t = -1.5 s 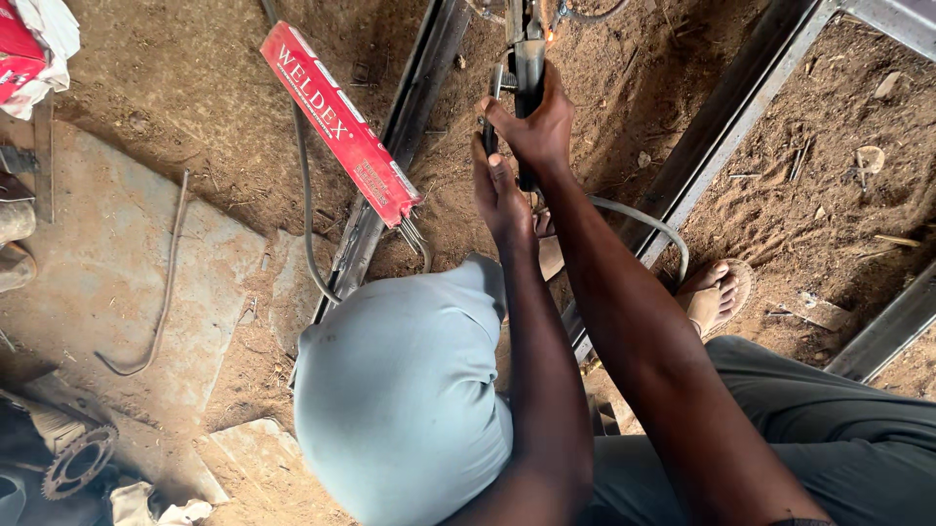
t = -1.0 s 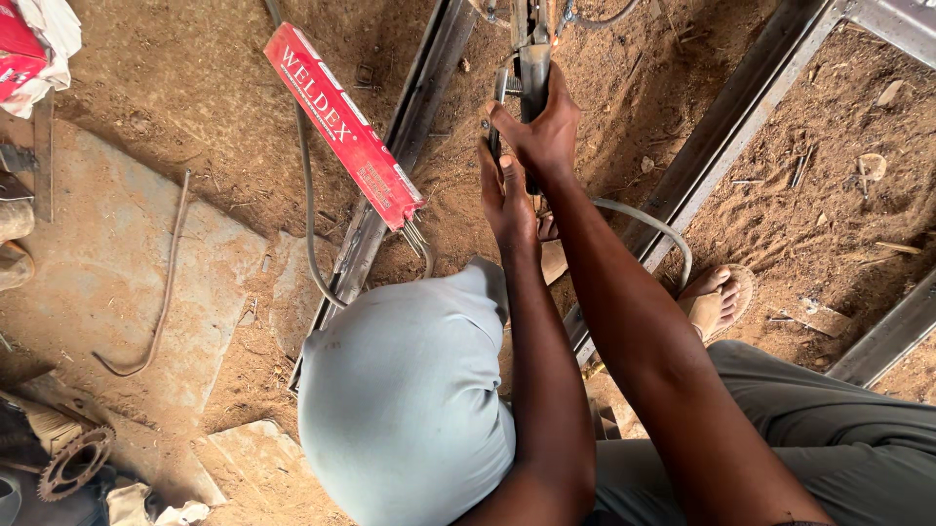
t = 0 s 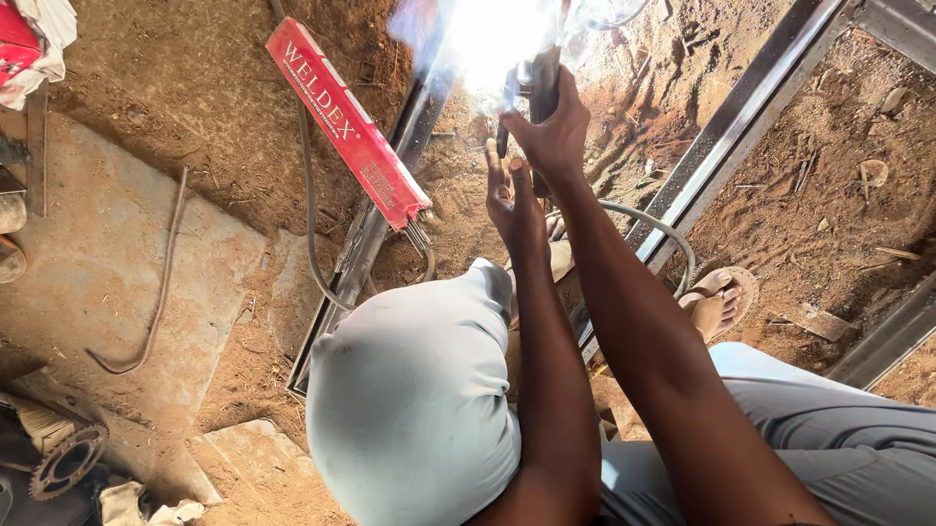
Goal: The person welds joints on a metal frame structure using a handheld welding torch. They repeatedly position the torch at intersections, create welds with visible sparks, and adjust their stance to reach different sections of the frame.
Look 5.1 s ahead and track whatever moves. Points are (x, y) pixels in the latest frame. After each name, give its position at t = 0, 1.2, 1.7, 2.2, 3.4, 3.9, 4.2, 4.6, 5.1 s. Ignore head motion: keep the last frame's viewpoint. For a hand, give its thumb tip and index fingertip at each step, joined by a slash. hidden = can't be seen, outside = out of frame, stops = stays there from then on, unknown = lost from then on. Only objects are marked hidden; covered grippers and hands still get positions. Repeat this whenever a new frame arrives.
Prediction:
black welding electrode holder: (543, 85) (535, 80) (542, 85) (536, 81) (528, 152) (713, 190) (824, 245) (809, 220) (824, 208)
left hand: (519, 158)/(489, 142) (521, 159)/(486, 143) (531, 156)/(490, 135) (524, 163)/(504, 153) (520, 197)/(548, 173) (709, 232)/(730, 209) (860, 291)/(838, 247) (844, 268)/(822, 235) (828, 256)/(816, 233)
right hand: (503, 105)/(541, 66) (500, 104)/(513, 73) (507, 104)/(531, 66) (504, 98)/(524, 60) (536, 198)/(552, 160) (721, 234)/(741, 220) (855, 347)/(890, 282) outside outside

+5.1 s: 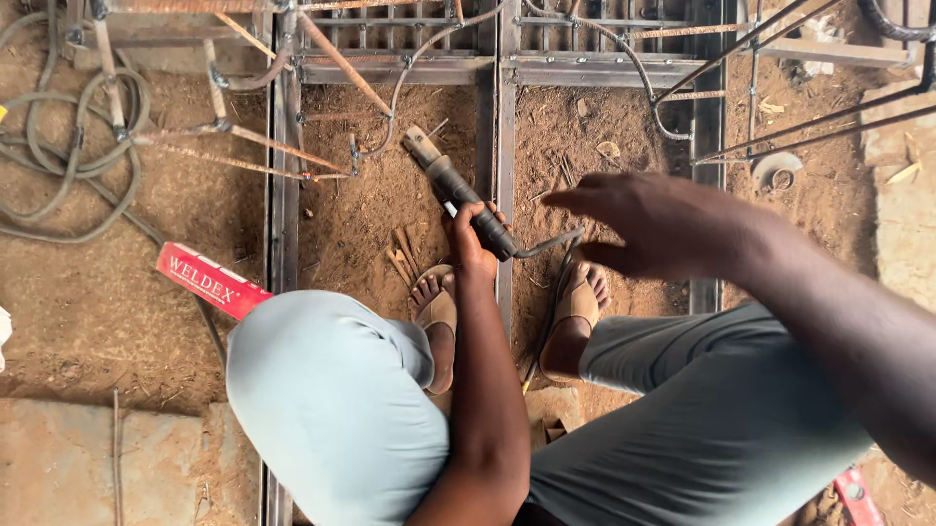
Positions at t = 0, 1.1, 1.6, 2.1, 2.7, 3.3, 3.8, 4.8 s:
black welding electrode holder: (455, 188) (476, 25) (486, 25) (491, 20) (489, 20) (490, 18) (488, 14) (490, 10)
left hand: (479, 206)/(476, 201) (494, 30)/(468, 33) (501, 24)/(473, 33) (505, 24)/(474, 31) (502, 28)/(473, 38) (503, 28)/(475, 40) (503, 29)/(474, 42) (502, 21)/(472, 34)
right hand: (569, 255)/(535, 195) (591, 309)/(592, 291) (596, 305)/(577, 277) (594, 312)/(572, 285) (590, 314)/(572, 282) (588, 307)/(577, 281) (585, 305)/(574, 281) (582, 296)/(584, 281)

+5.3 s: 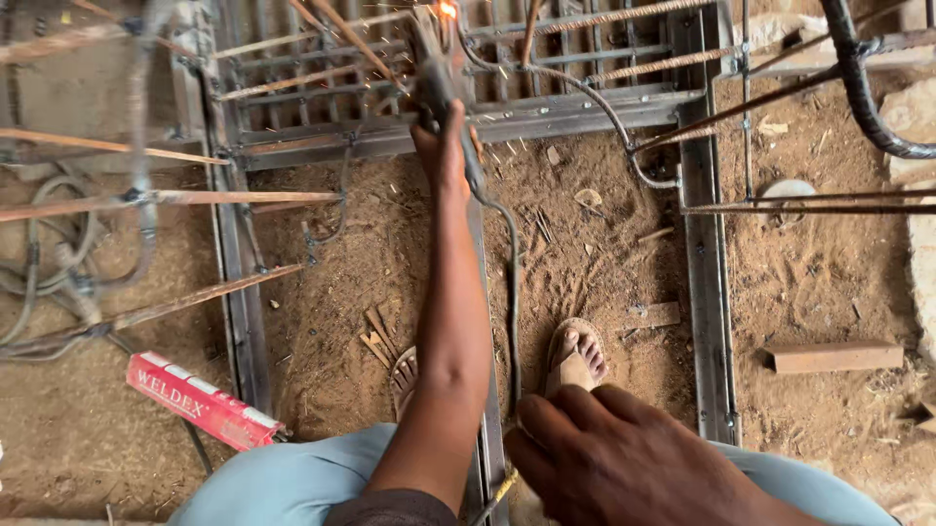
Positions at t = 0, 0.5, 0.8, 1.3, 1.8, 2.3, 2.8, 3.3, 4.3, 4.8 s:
black welding electrode holder: (437, 88) (427, 244) (430, 288) (468, 288) (520, 280) (522, 259) (529, 252) (520, 252) (501, 251) (501, 252)
left hand: (461, 104)/(432, 108) (458, 272)/(392, 254) (465, 321)/(392, 314) (511, 346)/(424, 326) (570, 372)/(462, 313) (556, 362)/(465, 303) (516, 354)/(500, 321) (521, 348)/(500, 318) (503, 346)/(485, 322) (502, 337)/(495, 324)
right hand: (540, 485)/(535, 440) (478, 524)/(475, 464) (482, 394)/(545, 385) (463, 341)/(493, 335) (485, 316)/(517, 326) (483, 309)/(539, 282) (489, 295)/(540, 266) (488, 295)/(534, 272) (479, 292)/(533, 284) (484, 302)/(528, 303)

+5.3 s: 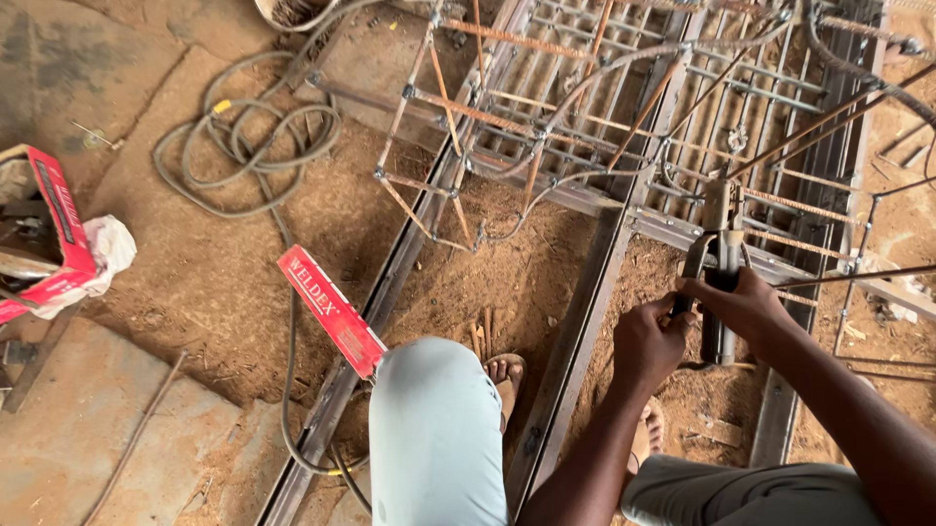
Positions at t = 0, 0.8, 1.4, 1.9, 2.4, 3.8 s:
black welding electrode holder: (720, 266) (724, 263) (762, 284) (742, 287) (736, 302) (777, 323)
left hand: (688, 312)/(680, 302) (692, 308)/(685, 299) (706, 327)/(704, 337) (687, 320)/(698, 306) (687, 338)/(695, 341) (794, 393)/(756, 369)
right hand: (684, 288)/(703, 310) (685, 285)/(709, 305) (724, 310)/(778, 301) (727, 328)/(762, 305) (730, 346)/(747, 329) (805, 355)/(794, 323)

